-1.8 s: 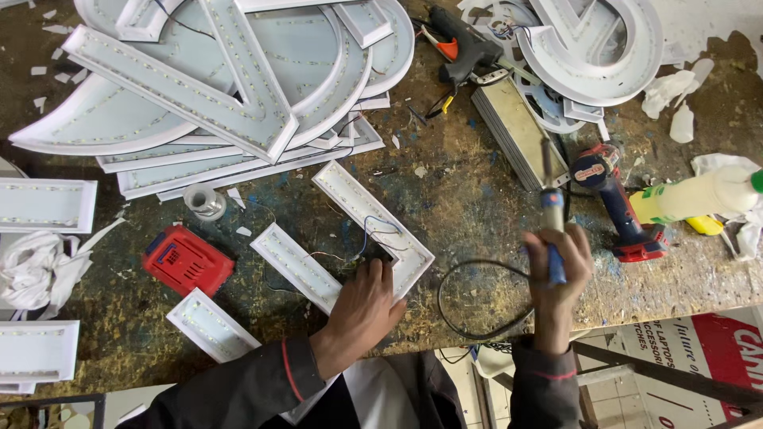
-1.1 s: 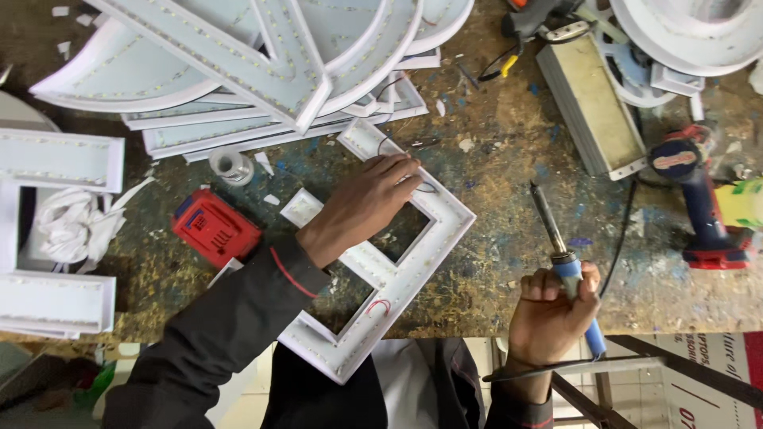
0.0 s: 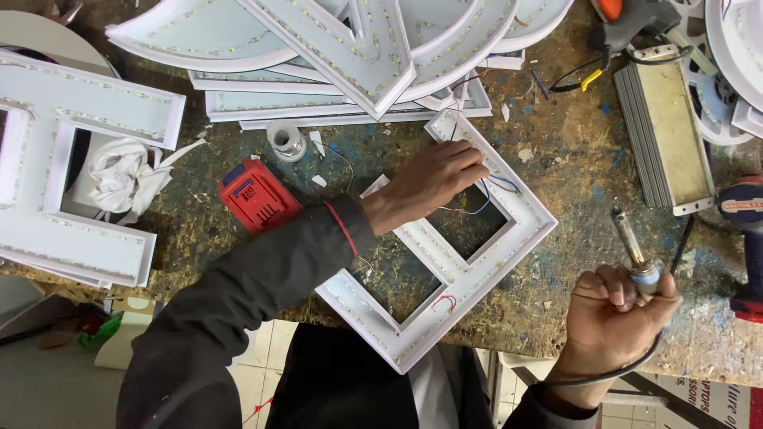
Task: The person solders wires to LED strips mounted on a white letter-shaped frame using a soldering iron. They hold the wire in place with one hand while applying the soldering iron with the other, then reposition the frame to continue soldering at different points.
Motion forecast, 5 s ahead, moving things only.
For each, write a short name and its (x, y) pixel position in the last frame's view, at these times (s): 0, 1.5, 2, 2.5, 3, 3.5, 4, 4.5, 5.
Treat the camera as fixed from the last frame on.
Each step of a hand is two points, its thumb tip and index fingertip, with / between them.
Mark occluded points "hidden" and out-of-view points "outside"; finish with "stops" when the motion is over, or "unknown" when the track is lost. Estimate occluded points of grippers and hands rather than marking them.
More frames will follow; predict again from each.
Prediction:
blue soldering iron: (644, 274) (630, 218) (624, 217) (622, 215) (623, 215) (624, 216) (623, 215) (609, 227) (602, 230)
white letter E frame with LED strips: (435, 253) (474, 257) stops
thin blue and white wire: (491, 186) (528, 182) stops
left hand: (470, 175)/(478, 173) (524, 177)/(514, 184) (526, 175)/(517, 178) stops
right hand: (668, 280)/(640, 310) (663, 210)/(653, 222) (661, 211)/(649, 223) (659, 209)/(646, 220) (660, 209)/(641, 217) (663, 210)/(643, 218) (658, 210)/(641, 219) (641, 224)/(630, 235) (623, 233)/(619, 244)

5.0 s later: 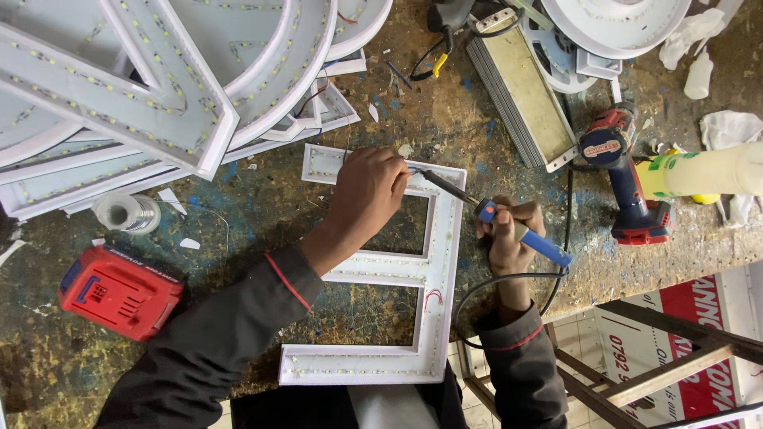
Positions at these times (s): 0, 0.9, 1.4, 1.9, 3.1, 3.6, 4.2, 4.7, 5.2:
right hand: (503, 209)/(504, 218) (492, 225)/(492, 224) (494, 225)/(493, 219) (491, 224)/(494, 221) (503, 216)/(504, 216) (505, 221)/(502, 222) (497, 220)/(495, 219) (499, 219)/(496, 218) (492, 223)/(490, 222)

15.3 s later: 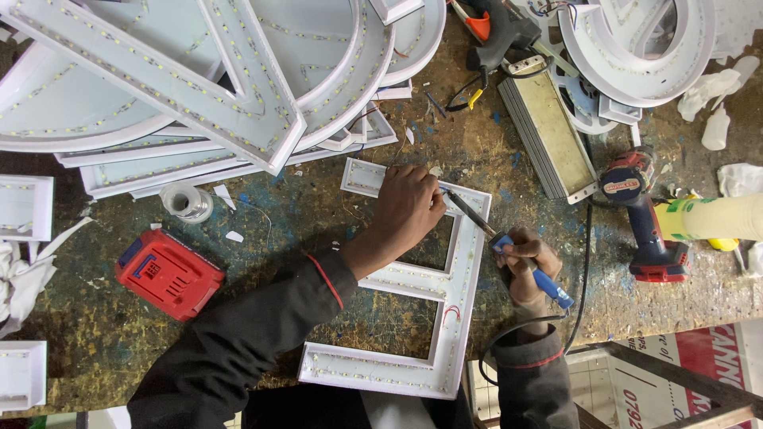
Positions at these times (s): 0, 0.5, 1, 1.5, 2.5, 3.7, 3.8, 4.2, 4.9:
right hand: (509, 254)/(507, 253) (516, 251)/(512, 248) (515, 251)/(512, 246) (518, 249)/(515, 245) (514, 251)/(510, 247) (512, 251)/(507, 249) (513, 251)/(509, 250) (520, 243)/(513, 251) (507, 253)/(506, 256)

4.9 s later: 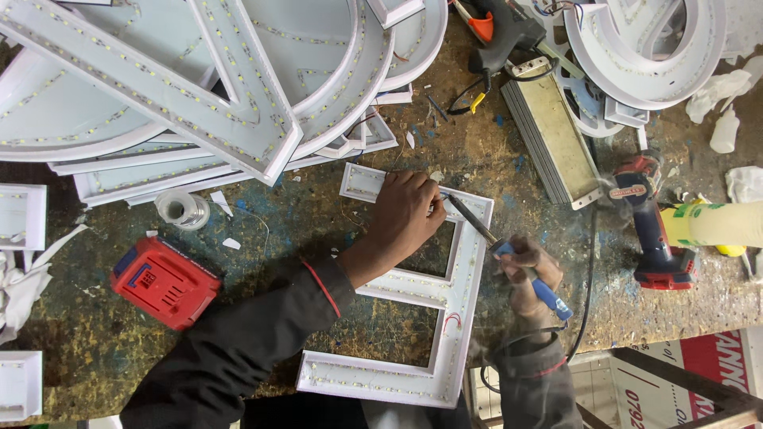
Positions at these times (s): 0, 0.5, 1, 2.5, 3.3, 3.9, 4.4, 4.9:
right hand: (509, 261)/(508, 264) (524, 262)/(517, 259) (522, 261)/(516, 259) (514, 262)/(509, 263) (522, 264)/(516, 259) (513, 262)/(509, 260) (519, 257)/(515, 258) (524, 252)/(521, 252)

